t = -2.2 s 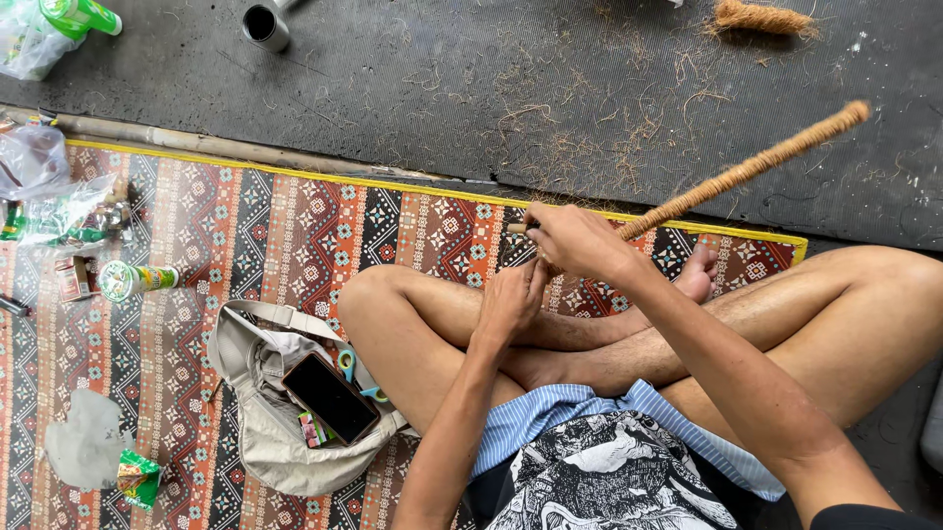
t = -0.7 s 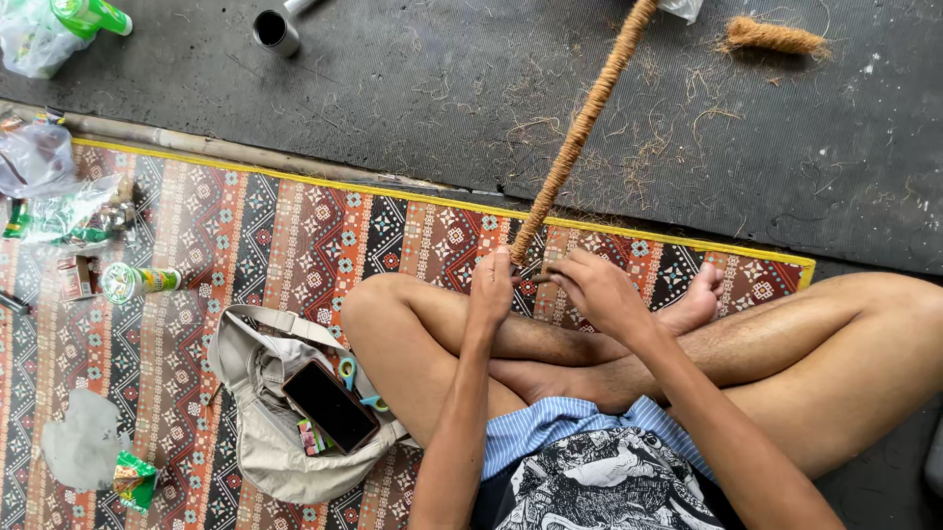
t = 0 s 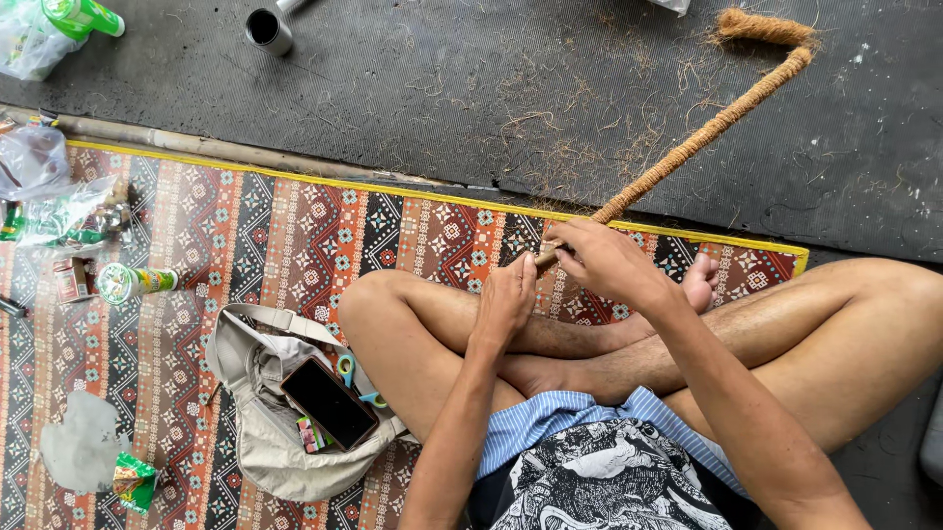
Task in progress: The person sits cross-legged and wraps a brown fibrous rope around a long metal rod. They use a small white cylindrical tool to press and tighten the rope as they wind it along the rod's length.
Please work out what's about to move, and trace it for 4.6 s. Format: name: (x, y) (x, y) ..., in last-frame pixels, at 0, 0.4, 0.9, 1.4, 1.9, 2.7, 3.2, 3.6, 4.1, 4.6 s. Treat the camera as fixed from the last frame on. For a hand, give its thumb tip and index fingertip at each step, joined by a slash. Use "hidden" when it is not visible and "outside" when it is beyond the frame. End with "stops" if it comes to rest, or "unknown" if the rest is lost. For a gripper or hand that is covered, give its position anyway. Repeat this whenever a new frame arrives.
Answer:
rod wrapped in brown coir fiber: (670, 162) (676, 179) (669, 215) (674, 220) (672, 219) (671, 216) (672, 214) (665, 206) (662, 208) (641, 171)
small brown spool of black thread: (551, 258) (550, 258) (552, 266) (550, 263) (544, 266) (538, 254) (540, 250) (541, 249) (525, 228) (545, 248)
left hand: (530, 255)/(533, 266) (533, 257)/(535, 267) (539, 262)/(540, 271) (540, 264)/(536, 274) (536, 262)/(532, 276) (535, 262)/(533, 271) (541, 269)/(538, 271) (548, 277)/(543, 277) (549, 278)/(548, 271) (535, 275)/(542, 264)
right hand: (558, 253)/(550, 234) (557, 261)/(545, 255) (551, 267)/(542, 270) (551, 272)/(540, 269) (549, 275)/(544, 265) (541, 273)/(543, 269) (535, 258)/(543, 257) (534, 256)/(536, 251) (521, 220)/(523, 211) (546, 252)/(535, 258)

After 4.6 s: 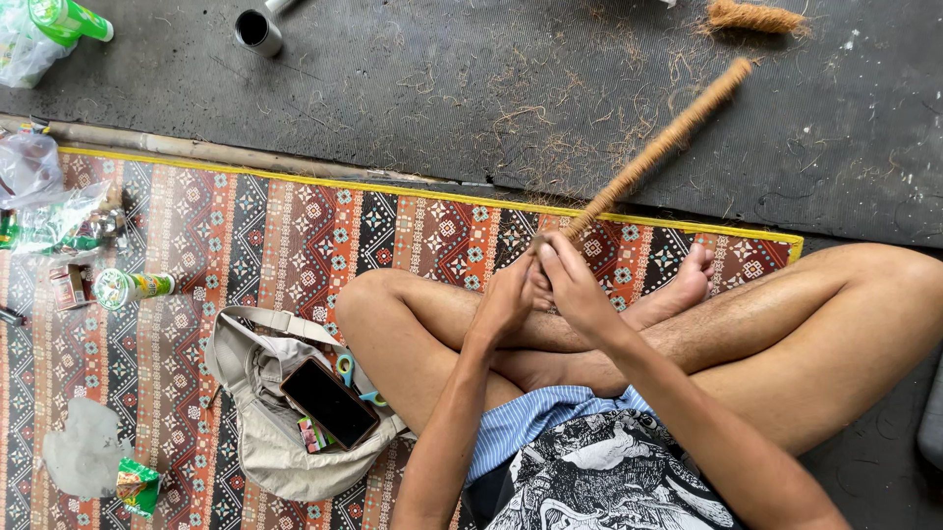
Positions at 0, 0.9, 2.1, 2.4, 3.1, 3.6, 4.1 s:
rod wrapped in brown coir fiber: (634, 169) (529, 146) (505, 147) (492, 147) (502, 149) (521, 150) (523, 152)
small brown spool of black thread: (541, 247) (582, 282) (562, 308) (572, 296) (581, 289) (574, 285) (545, 241)
left hand: (532, 274)/(538, 263) (503, 253)/(514, 239) (487, 247)/(505, 237) (486, 250)/(493, 239) (513, 254)/(512, 233) (509, 250)/(514, 239) (499, 246)/(506, 243)
right hand: (542, 251)/(531, 257) (560, 285)/(553, 287) (545, 310)/(538, 316) (551, 303)/(541, 303) (560, 291)/(550, 291) (554, 283)/(545, 280) (548, 242)/(535, 235)

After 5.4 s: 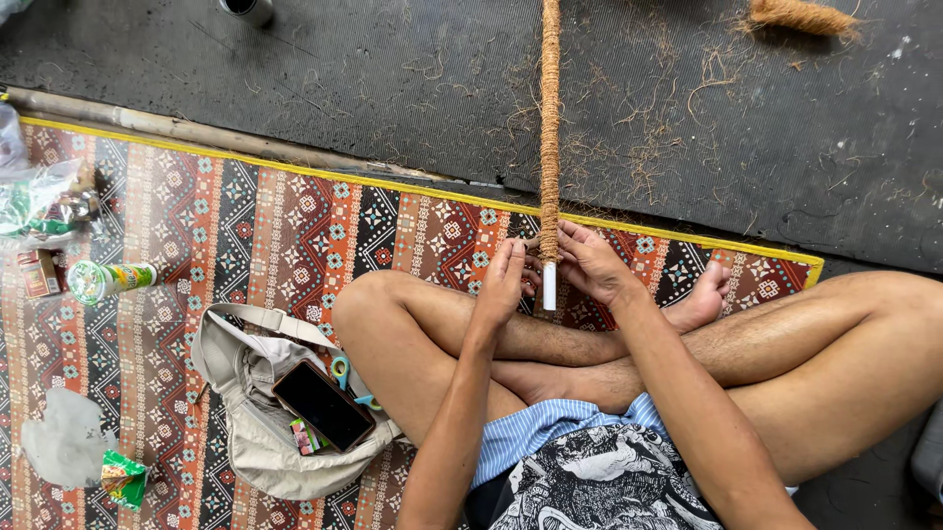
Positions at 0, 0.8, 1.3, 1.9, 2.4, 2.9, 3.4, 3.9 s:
small brown spool of black thread: (533, 244) (527, 260) (525, 260) (544, 269) (554, 277) (562, 283) (568, 288) (572, 294)
left hand: (521, 244)/(536, 244) (523, 247)/(533, 252) (534, 255)/(533, 257) (538, 256)/(528, 249) (535, 253)/(531, 251) (530, 253)/(533, 252) stops
right hand: (555, 230)/(540, 225) (552, 237)/(535, 237) (567, 241)/(559, 226) (544, 289)/(555, 274) (567, 298)/(564, 281) (589, 304)/(579, 286) (589, 300)/(586, 286) (589, 312)/(584, 293)

